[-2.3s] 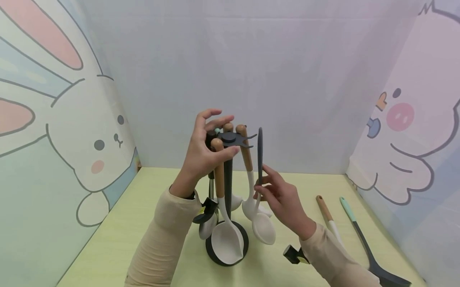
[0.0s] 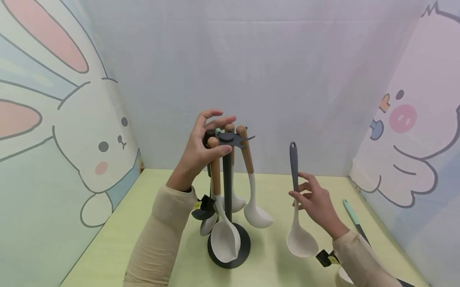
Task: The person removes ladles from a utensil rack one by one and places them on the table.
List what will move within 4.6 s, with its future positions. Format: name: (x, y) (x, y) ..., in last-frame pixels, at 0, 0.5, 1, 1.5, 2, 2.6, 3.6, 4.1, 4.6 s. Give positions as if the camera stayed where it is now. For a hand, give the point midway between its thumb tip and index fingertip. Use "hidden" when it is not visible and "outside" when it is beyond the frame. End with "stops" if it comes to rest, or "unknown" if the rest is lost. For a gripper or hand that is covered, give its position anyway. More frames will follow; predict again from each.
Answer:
white ladle with gray handle: (296, 203) (302, 210) (305, 221) (306, 228) (305, 232) (307, 236) (308, 239) (308, 239) hidden
right hand: (296, 187) (301, 193) (305, 203) (306, 212) (304, 216) (305, 221) (306, 223) (308, 225) unknown

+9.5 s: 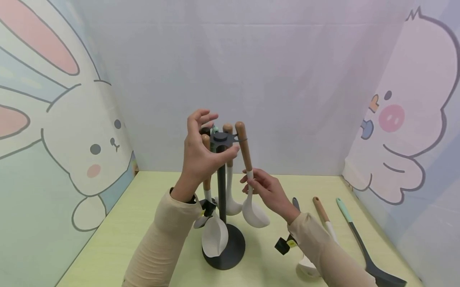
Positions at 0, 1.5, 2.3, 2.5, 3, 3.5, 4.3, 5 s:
white ladle with wooden handle: (250, 175) (263, 175) (272, 178) (273, 181) (275, 186) (276, 195) (281, 206) (283, 214)
left hand: (221, 128) (215, 131) stops
right hand: (245, 179) (259, 179) (269, 180) (270, 180) (271, 185) (274, 191) (279, 201) (281, 209)

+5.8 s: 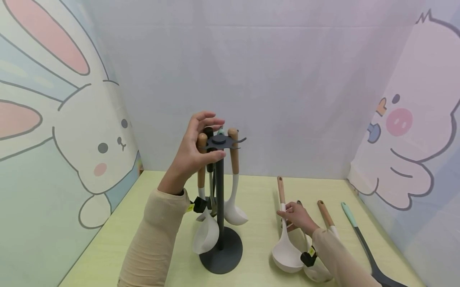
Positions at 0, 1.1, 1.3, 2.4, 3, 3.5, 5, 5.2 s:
white ladle with wooden handle: (284, 222) (282, 226) (282, 226) (283, 227) (282, 227) (279, 203) stops
left hand: (218, 133) (216, 132) (215, 132) (213, 132) (208, 134) (218, 135) stops
right hand: (282, 216) (280, 221) (280, 222) (282, 224) (281, 225) (285, 219) (230, 183) (230, 183)

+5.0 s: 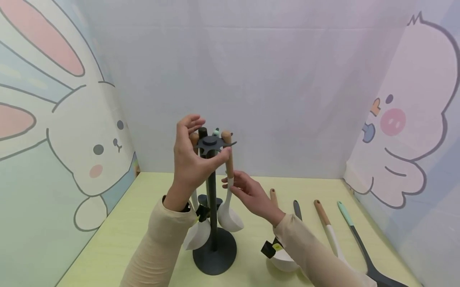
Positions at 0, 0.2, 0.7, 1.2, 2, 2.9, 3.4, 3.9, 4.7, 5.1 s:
white ladle with wooden handle: (231, 183) (231, 183) (231, 184) (231, 184) (230, 183) (232, 185) (240, 182) (249, 182) (255, 192) (256, 199)
black utensil rack: (213, 203) (213, 203) (212, 203) (211, 204) (208, 204) (204, 204) (203, 204) (201, 204) stops
left hand: (212, 132) (212, 132) (210, 133) (208, 134) (204, 135) (196, 134) (194, 134) (190, 134) stops
right hand: (226, 183) (226, 184) (227, 185) (226, 185) (225, 184) (229, 186) (237, 184) (246, 183) (254, 189) (255, 192)

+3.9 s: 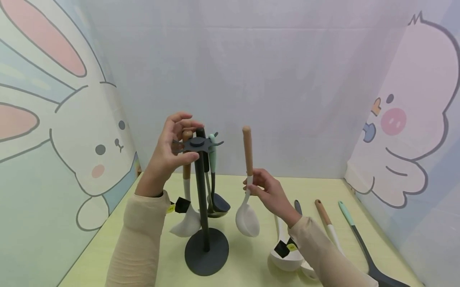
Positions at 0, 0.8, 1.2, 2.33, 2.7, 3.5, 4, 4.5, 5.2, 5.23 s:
white ladle with wooden handle: (250, 182) (256, 191) (257, 198) (255, 209) (253, 212) (254, 217) (253, 220) stops
right hand: (247, 182) (254, 189) (256, 192) (254, 199) (253, 201) (252, 206) (252, 211) (252, 214) (258, 205) (259, 204)

